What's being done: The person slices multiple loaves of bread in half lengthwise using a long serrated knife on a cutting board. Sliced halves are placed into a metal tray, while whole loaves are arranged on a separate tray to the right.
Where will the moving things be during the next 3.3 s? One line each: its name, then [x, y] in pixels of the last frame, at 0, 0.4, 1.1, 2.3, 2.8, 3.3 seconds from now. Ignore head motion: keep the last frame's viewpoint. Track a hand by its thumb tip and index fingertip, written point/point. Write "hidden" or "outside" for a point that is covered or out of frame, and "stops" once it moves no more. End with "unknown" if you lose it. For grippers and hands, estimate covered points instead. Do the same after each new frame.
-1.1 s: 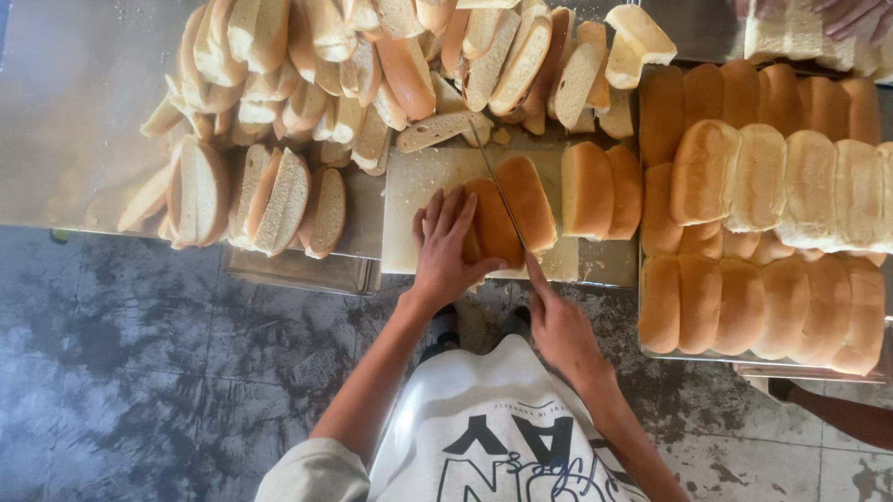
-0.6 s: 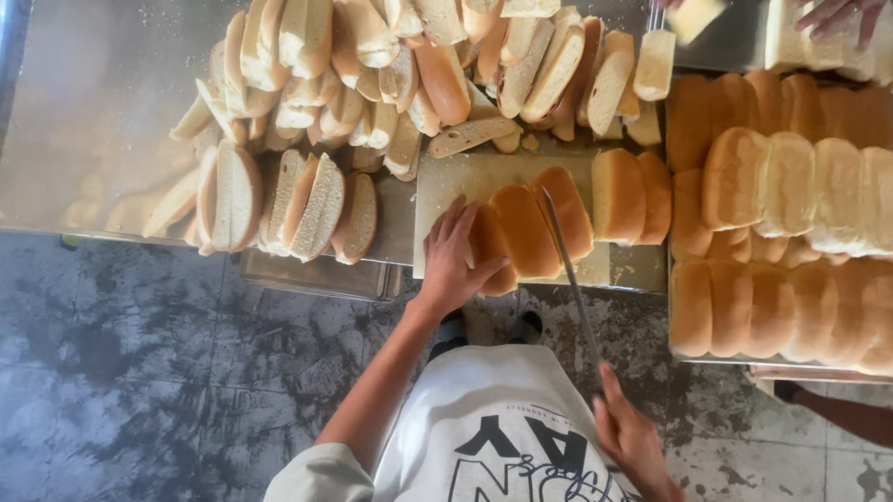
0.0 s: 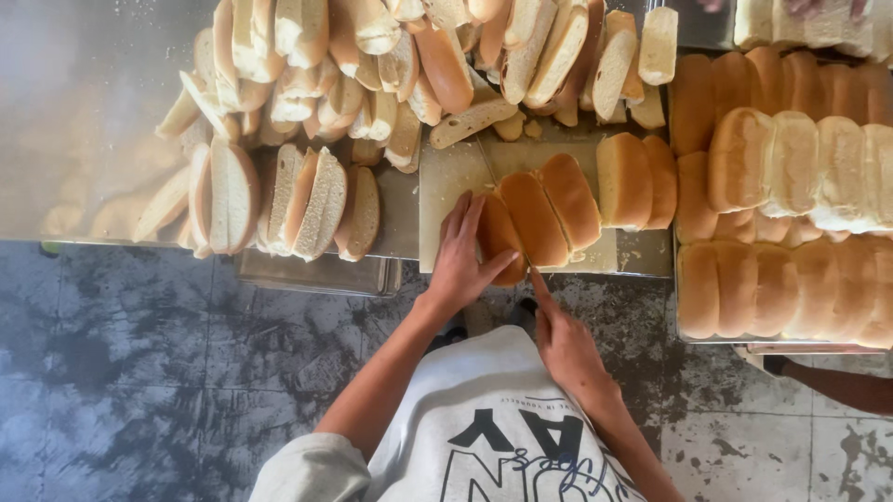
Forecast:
long serrated knife: [519, 244] [555, 254] [549, 268] [522, 241] [508, 272] [521, 279]
golden bread loaf: [500, 240] [498, 217] [503, 222] [502, 220] [479, 241] [489, 237]
golden bread loaf: [533, 219] [550, 197] [540, 180] stops
golden bread loaf: [571, 199] [587, 179] stops
left hand: [514, 255]/[478, 194] [501, 249]/[488, 192] [525, 263]/[479, 195] [523, 263]/[483, 182] [498, 283]/[447, 213] [504, 281]/[489, 207]
right hand: [543, 319]/[545, 278] [585, 336]/[584, 293] [595, 363]/[589, 310] [552, 312]/[547, 269] [558, 359]/[549, 314] [561, 356]/[550, 311]

